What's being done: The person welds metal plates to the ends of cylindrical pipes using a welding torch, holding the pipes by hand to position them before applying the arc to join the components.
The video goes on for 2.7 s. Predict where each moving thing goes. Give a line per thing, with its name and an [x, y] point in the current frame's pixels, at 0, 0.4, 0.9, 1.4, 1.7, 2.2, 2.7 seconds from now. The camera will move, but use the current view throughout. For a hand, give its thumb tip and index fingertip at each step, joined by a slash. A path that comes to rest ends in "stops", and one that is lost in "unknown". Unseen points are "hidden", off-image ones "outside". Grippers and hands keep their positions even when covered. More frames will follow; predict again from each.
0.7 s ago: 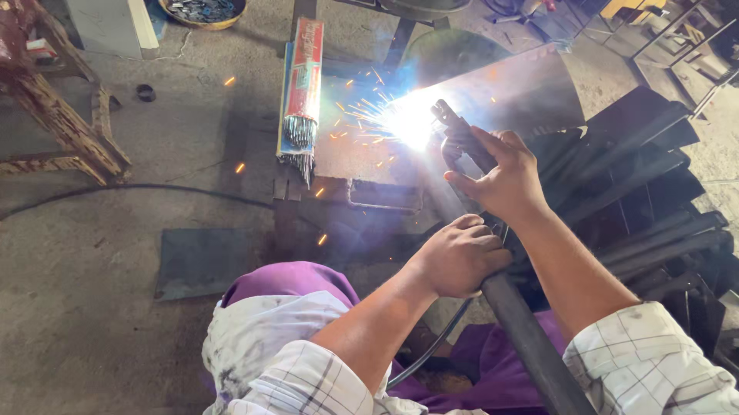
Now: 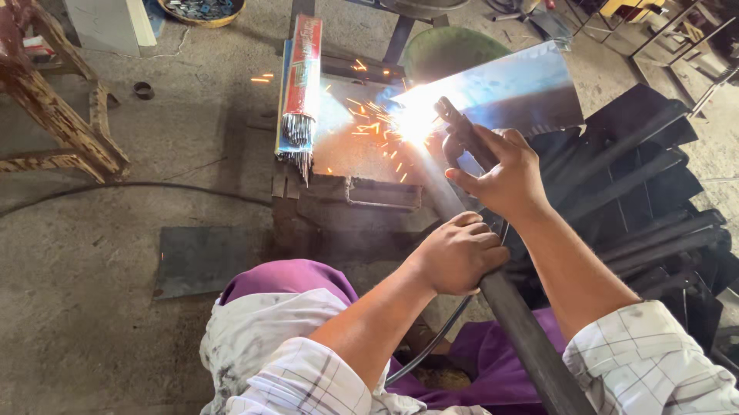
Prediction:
dark steel pipe with welded metal plate: [499, 290] [499, 291] [494, 285] [376, 135] [420, 38] [524, 110] [471, 120]
welding electrode holder with cable: [465, 136] [465, 138] [467, 138] [511, 175] [544, 182] [537, 171] hidden
left hand: [481, 281]/[493, 263] [487, 276]/[496, 262] [483, 277]/[500, 258] [428, 155]/[424, 135] [457, 54]/[441, 45] [503, 137]/[522, 103] [480, 160]/[497, 123]
right hand: [451, 175]/[473, 122] [450, 176]/[472, 124] [453, 175]/[479, 125] [484, 203]/[526, 161] [513, 203]/[559, 171] [513, 175]/[544, 160] [440, 177]/[455, 151]

